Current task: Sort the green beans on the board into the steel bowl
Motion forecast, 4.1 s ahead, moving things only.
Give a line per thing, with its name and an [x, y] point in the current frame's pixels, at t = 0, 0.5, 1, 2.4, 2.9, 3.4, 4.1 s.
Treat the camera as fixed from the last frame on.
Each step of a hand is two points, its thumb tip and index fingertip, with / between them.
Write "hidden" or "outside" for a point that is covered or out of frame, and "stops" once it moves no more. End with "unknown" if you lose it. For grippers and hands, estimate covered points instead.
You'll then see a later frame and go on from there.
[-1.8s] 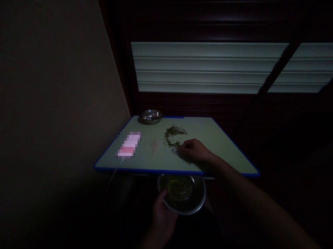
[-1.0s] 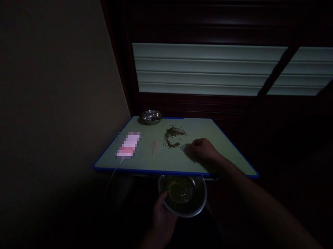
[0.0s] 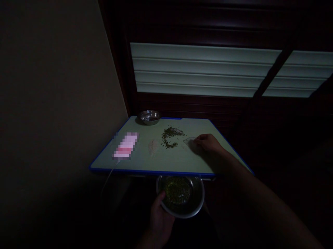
small clear plastic scraper: [188, 142] [183, 143] [178, 148] [170, 159] [160, 156] [157, 152] [167, 140]
right hand: [194, 141]/[195, 145] [187, 143]/[188, 144] [183, 148]/[184, 149] [173, 159]/[173, 152] [165, 155]/[165, 150] [160, 150]/[161, 146] [170, 143]/[169, 137]

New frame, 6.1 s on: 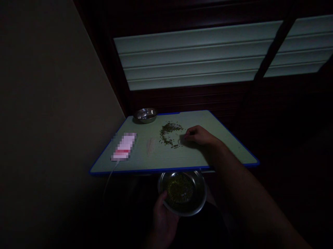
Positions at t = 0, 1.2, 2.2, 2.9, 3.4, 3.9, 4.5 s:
right hand: [185, 139]/[186, 139] [185, 142]/[186, 141] [183, 142]/[185, 142] [183, 143]/[185, 143] [182, 143]/[184, 143] [180, 143]/[183, 143] [178, 143]/[180, 144]

